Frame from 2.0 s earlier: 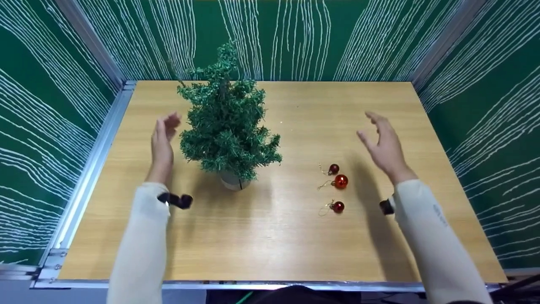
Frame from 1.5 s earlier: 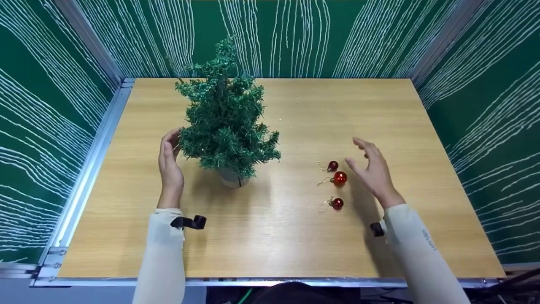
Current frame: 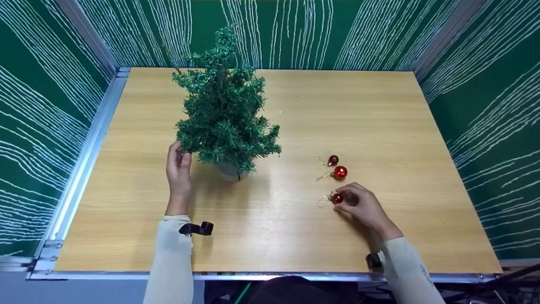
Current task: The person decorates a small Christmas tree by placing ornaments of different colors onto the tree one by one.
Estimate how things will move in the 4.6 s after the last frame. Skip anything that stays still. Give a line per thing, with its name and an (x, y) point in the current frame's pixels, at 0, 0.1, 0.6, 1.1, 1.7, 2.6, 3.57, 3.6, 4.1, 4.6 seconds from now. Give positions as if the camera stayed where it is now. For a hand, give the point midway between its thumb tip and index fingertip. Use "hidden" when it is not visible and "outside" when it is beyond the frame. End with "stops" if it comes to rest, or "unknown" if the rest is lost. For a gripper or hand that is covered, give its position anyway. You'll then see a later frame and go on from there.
small dark red ball ornament: (337, 198) (337, 198) (337, 198) (337, 196) (342, 194) (347, 180) (350, 169) (350, 169) (344, 164) (339, 162)
left hand: (198, 143) (200, 144) (200, 148) (197, 151) (195, 152) (198, 158) (203, 164) (203, 164) (209, 167) (217, 171)
right hand: (346, 197) (346, 198) (345, 197) (346, 196) (350, 192) (355, 178) (358, 168) (358, 167) (351, 162) (347, 161)

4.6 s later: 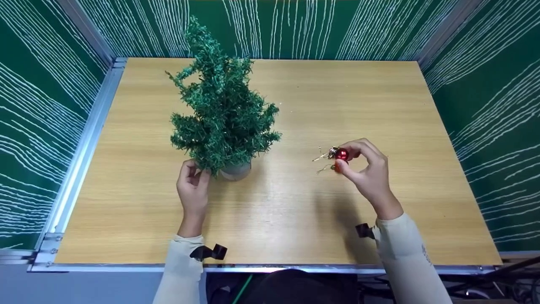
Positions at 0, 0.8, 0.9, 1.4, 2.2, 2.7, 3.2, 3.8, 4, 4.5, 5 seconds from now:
small green Christmas tree: (220, 110) (228, 114) stops
small dark red ball ornament: (342, 155) (338, 155) (338, 155) (337, 155) (331, 156) (325, 159) (319, 164) (313, 164) (311, 164) (308, 166) (305, 169)
left hand: (217, 164) (232, 169) (235, 170) (248, 170) (249, 174) (247, 174) (243, 177) (243, 177) (249, 180) (280, 178) (290, 177)
right hand: (350, 153) (346, 153) (346, 154) (344, 153) (339, 154) (333, 157) (328, 162) (321, 163) (319, 163) (315, 163) (313, 166)

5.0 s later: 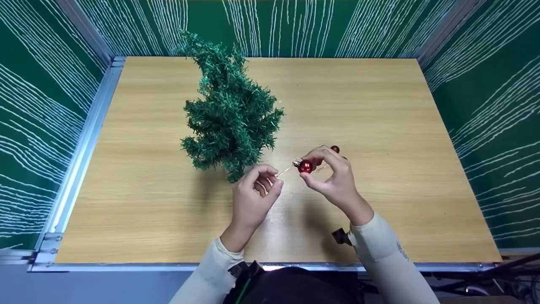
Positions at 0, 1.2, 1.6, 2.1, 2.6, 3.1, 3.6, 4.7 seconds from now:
small dark red ball ornament: (305, 167) (301, 174) (299, 176) (295, 179) (288, 183) (283, 187) stops
right hand: (312, 164) (309, 173) (306, 174) (304, 177) (298, 181) (293, 185) (292, 186) (293, 175)

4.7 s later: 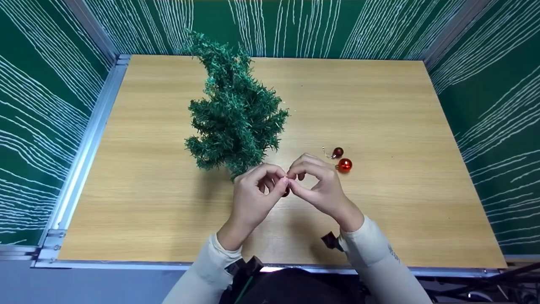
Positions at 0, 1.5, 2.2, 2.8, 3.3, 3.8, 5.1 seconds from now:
small dark red ball ornament: (285, 192) (261, 173) (258, 172) stops
left hand: (296, 176) (264, 156) (256, 146) (255, 151) (250, 152) (236, 170) (251, 176)
right hand: (297, 177) (276, 154) (270, 144) (271, 151) (275, 156) (293, 153) (356, 152)

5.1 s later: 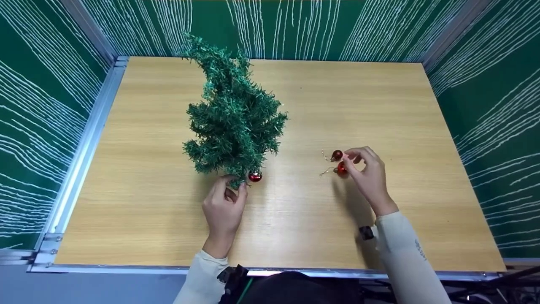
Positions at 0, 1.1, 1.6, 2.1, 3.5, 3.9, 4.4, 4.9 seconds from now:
left hand: (250, 180) (250, 180) (252, 180) (252, 179) (245, 176) (242, 176) (241, 176) (237, 174)
right hand: (355, 155) (356, 164) (354, 166) (355, 166) (353, 169) (351, 172) stops

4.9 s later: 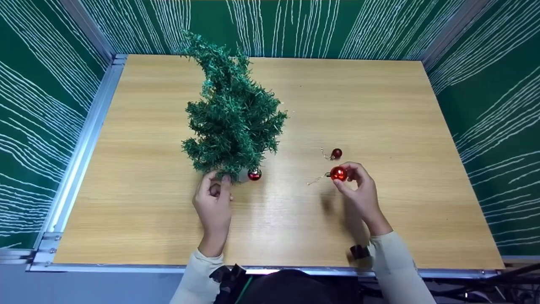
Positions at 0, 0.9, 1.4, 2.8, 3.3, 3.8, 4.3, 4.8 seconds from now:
small green Christmas tree: (231, 116) (229, 115) (226, 114) (220, 111) stops
left hand: (237, 173) (228, 171) (219, 168) (200, 160) (199, 161) (198, 168) (193, 170) (193, 174)

